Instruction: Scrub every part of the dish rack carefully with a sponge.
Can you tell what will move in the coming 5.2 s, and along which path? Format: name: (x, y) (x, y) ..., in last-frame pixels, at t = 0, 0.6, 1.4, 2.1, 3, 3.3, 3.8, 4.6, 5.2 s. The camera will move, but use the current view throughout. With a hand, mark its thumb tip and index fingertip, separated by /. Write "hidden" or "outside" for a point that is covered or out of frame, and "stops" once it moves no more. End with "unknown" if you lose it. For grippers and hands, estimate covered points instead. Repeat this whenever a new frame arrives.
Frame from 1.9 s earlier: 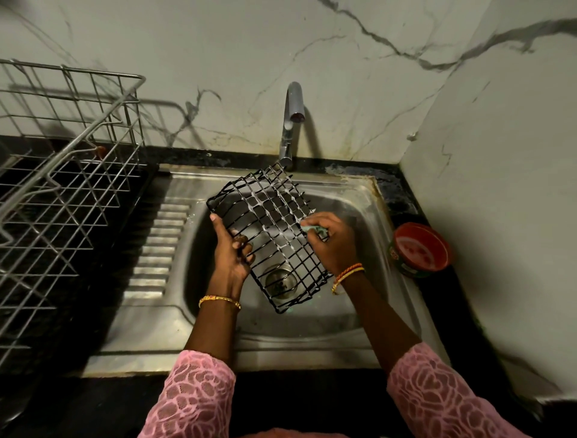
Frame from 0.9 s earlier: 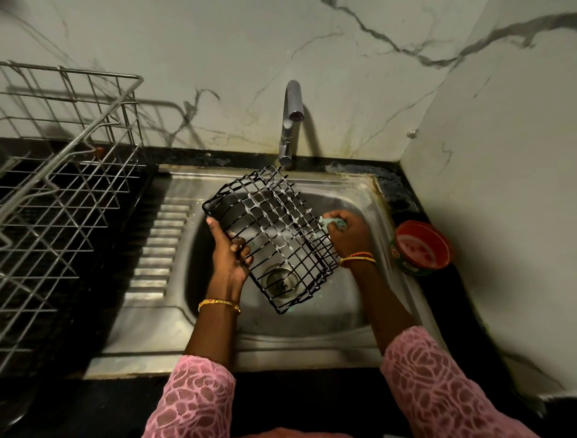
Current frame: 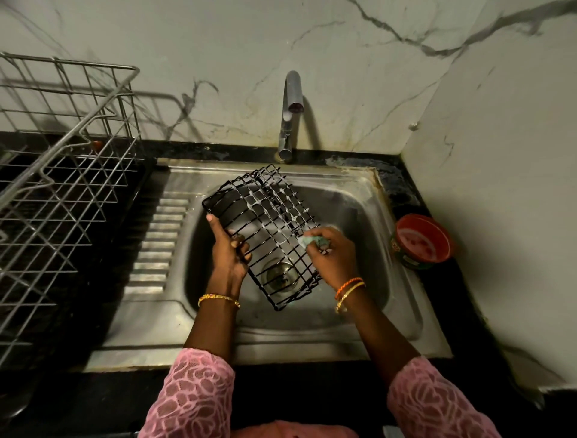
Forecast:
black wire dish rack: (265, 235) (263, 235) (264, 234) (262, 233) (267, 234) (273, 237) (275, 233) (276, 216) (271, 221)
small green sponge: (313, 241) (310, 243) (324, 240) (325, 240) (331, 237) (340, 236) (335, 224) (343, 237) (328, 243)
left hand: (212, 214)/(233, 234) (210, 214)/(232, 234) (207, 212)/(229, 232) (204, 213)/(227, 232) (207, 208)/(228, 228) (210, 210)/(232, 230) (220, 210)/(247, 226) (225, 204)/(239, 233) (226, 208)/(236, 237)
right hand: (308, 242)/(304, 235) (308, 243)/(304, 239) (322, 240)/(317, 234) (318, 242)/(316, 234) (323, 237)/(323, 234) (334, 235)/(332, 235) (338, 223)/(339, 219) (339, 238)/(337, 229) (323, 244)/(324, 237)

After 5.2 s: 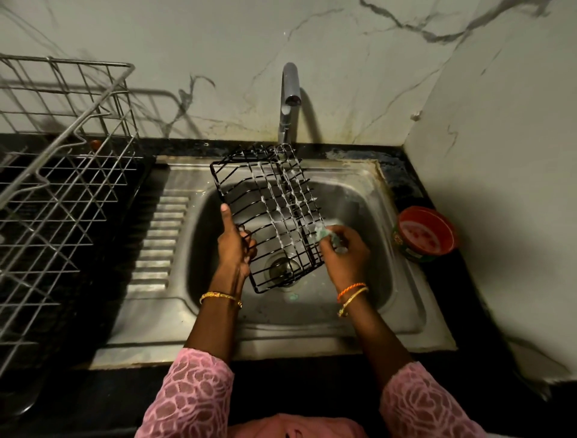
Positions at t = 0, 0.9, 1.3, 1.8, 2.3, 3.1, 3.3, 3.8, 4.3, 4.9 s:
black wire dish rack: (270, 217) (260, 218) (258, 221) (257, 221) (254, 225) (254, 226) (253, 224) (256, 224) (258, 224) (262, 223)
small green sponge: (329, 238) (307, 247) (309, 248) (304, 249) (302, 254) (300, 265) (312, 259) (322, 244) (328, 240) (329, 248)
left hand: (225, 205)/(237, 233) (218, 208)/(232, 236) (215, 211)/(231, 237) (215, 211)/(233, 237) (216, 217)/(234, 240) (213, 220)/(231, 243) (210, 220)/(229, 243) (213, 217)/(229, 241) stops
right hand: (324, 238)/(325, 231) (314, 251)/(299, 247) (322, 252)/(303, 240) (318, 251)/(299, 245) (309, 254)/(294, 250) (300, 272)/(296, 260) (309, 263)/(304, 255) (319, 246)/(315, 240) (327, 245)/(321, 238) (323, 251)/(319, 242)

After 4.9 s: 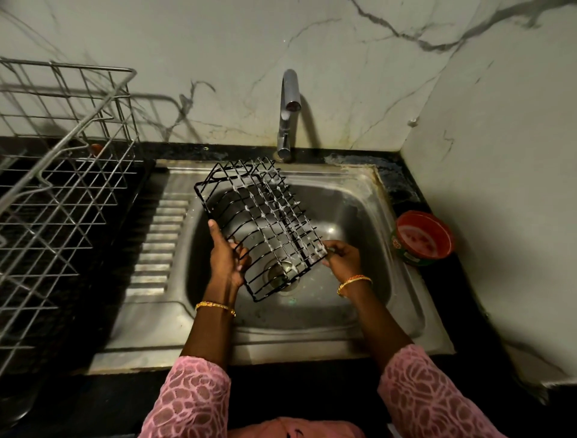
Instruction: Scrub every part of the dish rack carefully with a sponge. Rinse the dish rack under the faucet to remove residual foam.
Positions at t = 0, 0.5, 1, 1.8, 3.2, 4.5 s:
black wire dish rack: (261, 227) (264, 232) (281, 227) (315, 228) (306, 221) (300, 239)
small green sponge: (328, 252) (312, 255) (357, 227) (415, 235) stops
chrome faucet handle: (283, 143) (283, 143) (283, 143) (283, 143) (284, 137) (272, 150)
left hand: (213, 220)/(229, 247) (226, 218)/(237, 246) (262, 195)/(266, 231) (305, 204)/(311, 219) (293, 136)/(277, 146) (276, 214)/(275, 230)
right hand: (322, 255)/(319, 246) (311, 255)/(304, 245) (355, 230)/(359, 222) (414, 222)/(420, 220) (334, 205)/(329, 199) (326, 202)/(325, 213)

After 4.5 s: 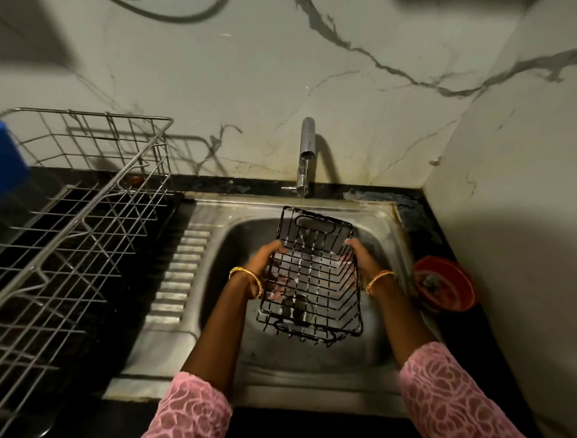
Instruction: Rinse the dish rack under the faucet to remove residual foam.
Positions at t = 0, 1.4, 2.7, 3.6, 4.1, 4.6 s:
black wire dish rack: (312, 277) (315, 283) (290, 280) (297, 271) (311, 258) (318, 258)
left hand: (288, 253)/(287, 267) (291, 251)/(291, 263) (277, 249)/(262, 264) (263, 263)/(269, 268) (284, 247)/(288, 252) (298, 237)/(301, 254)
right hand: (339, 242)/(338, 251) (300, 213)/(291, 217) (303, 209)/(292, 217) (308, 231)/(308, 237) (325, 212)/(324, 218) (342, 209)/(341, 217)

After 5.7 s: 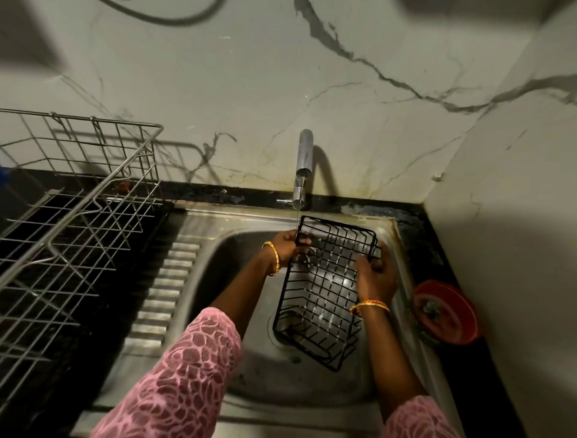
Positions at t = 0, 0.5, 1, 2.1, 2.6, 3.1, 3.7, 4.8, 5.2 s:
black wire dish rack: (325, 289) (325, 281) (337, 261) (338, 241) (336, 260) (316, 262) (300, 257) (268, 241) (278, 246)
left hand: (304, 247)/(309, 240) (293, 239)/(301, 228) (294, 249)/(302, 239) (292, 247)/(298, 240) (296, 230)/(308, 242) (288, 225)/(298, 226) (299, 215)/(300, 210) (279, 213)/(268, 205) (272, 220)/(261, 206)
right hand: (354, 257)/(378, 244) (350, 245)/(379, 228) (356, 232)/(394, 210) (362, 223)/(395, 202) (360, 242)/(386, 222) (308, 283)/(340, 250) (341, 202)/(331, 199) (299, 208)/(290, 195) (318, 218)/(306, 207)

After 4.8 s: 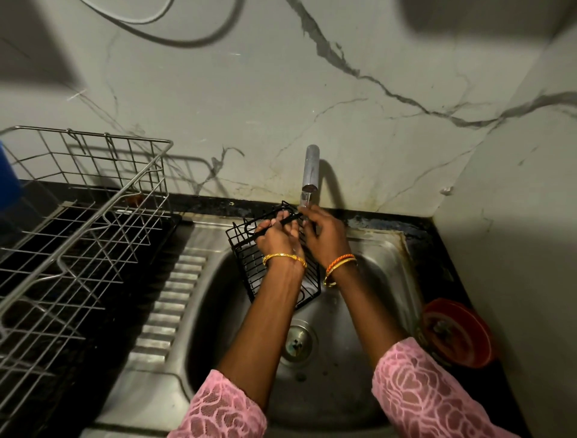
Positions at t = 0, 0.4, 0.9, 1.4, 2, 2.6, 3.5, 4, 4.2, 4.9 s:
black wire dish rack: (274, 256) (284, 261) (288, 260) (309, 266) (304, 272) (309, 271) (314, 282) (320, 288) (319, 285) (298, 277)
left hand: (285, 228)/(274, 220) (278, 235)/(267, 221) (257, 248)/(259, 232) (269, 250)/(280, 237) (290, 249)/(297, 248) (300, 248)/(310, 245) (311, 254)/(321, 251) (317, 262)/(328, 258) (317, 260)/(328, 255) (294, 251)/(305, 245)
right hand: (305, 223)/(296, 210) (324, 233)/(313, 222) (320, 254)/(317, 240) (340, 283)/(332, 275) (341, 249)/(331, 264) (348, 236)/(341, 255) (352, 241)/(339, 260) (361, 247)/(350, 261) (362, 246)/(355, 257) (331, 227)/(333, 240)

